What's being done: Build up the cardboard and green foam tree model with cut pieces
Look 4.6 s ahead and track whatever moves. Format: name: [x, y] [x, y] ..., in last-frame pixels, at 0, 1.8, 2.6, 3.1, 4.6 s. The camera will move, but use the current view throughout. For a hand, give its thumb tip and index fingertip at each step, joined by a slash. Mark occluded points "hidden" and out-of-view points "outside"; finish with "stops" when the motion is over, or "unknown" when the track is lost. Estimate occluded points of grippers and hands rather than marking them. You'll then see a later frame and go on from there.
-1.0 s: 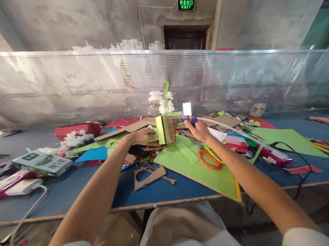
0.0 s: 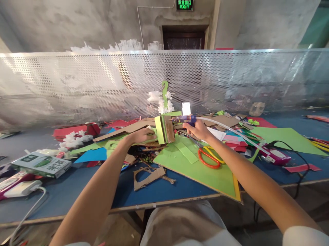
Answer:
right hand: [182, 123]/[185, 124] [182, 119]/[186, 126] [183, 123]/[185, 129] [183, 120]/[188, 128] [183, 130]/[188, 135]

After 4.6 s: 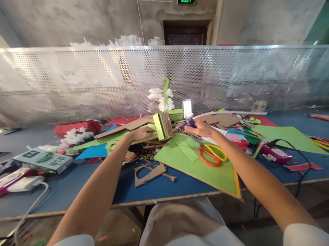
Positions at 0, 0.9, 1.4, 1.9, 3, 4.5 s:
blue hot glue gun: [187, 123] [186, 125] [188, 123] hidden [193, 113] [187, 118]

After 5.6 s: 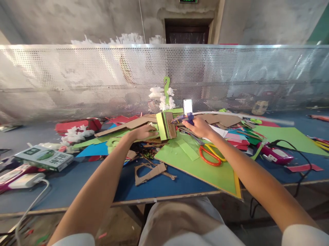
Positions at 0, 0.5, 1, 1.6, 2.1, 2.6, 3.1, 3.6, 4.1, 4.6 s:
blue hot glue gun: [187, 118] [188, 121] [192, 118] [204, 106] [193, 113] [192, 114] [189, 117] [192, 116] [189, 119] [196, 115]
right hand: [182, 122]/[186, 127] [185, 127]/[190, 132] [201, 108]/[190, 110] [200, 105]/[200, 109] [188, 114]/[191, 123] [185, 116]/[186, 121] [183, 119]/[186, 125] [186, 117]/[188, 124] [184, 120]/[188, 127] [197, 110]/[194, 112]

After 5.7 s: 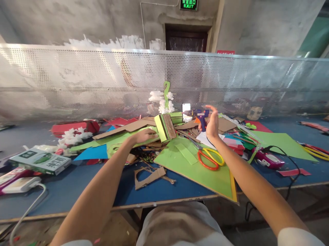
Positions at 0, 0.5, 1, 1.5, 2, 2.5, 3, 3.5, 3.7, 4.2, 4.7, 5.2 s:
blue hot glue gun: [202, 115] [192, 118] [191, 121] [189, 120] [188, 123] stops
right hand: [216, 111]/[206, 106] [187, 122]/[190, 124] [185, 123]/[187, 129] [185, 122]/[189, 130] [185, 125]/[189, 133] [186, 125]/[190, 133] [185, 128]/[188, 133] [186, 127]/[191, 134] [185, 128]/[189, 133] [185, 129]/[189, 134] [186, 127]/[192, 133] [186, 127]/[192, 133]

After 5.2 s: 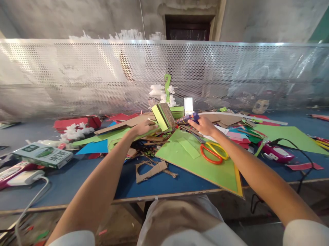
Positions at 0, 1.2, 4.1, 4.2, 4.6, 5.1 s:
green foam and cardboard tree model: [160, 118] [166, 124] hidden [158, 114] [160, 116] hidden
blue hot glue gun: [192, 117] [196, 111] [199, 114] [200, 109] [203, 111] [201, 126]
right hand: [188, 120]/[194, 126] [191, 113]/[194, 121] [197, 115]/[194, 120] [193, 124]/[196, 119] [197, 120]/[200, 120] [199, 135]/[206, 133]

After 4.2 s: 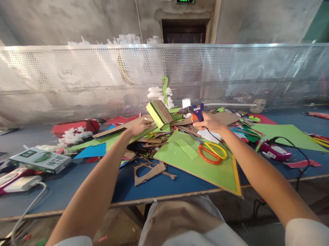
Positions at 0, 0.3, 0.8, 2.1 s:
blue hot glue gun: [197, 110] [200, 112] [199, 127] hidden
green foam strip: [187, 149] [187, 149] [187, 149] [184, 126]
right hand: [190, 125]/[194, 120] [195, 121]/[198, 121] [197, 135]/[205, 134] [182, 131]/[178, 122]

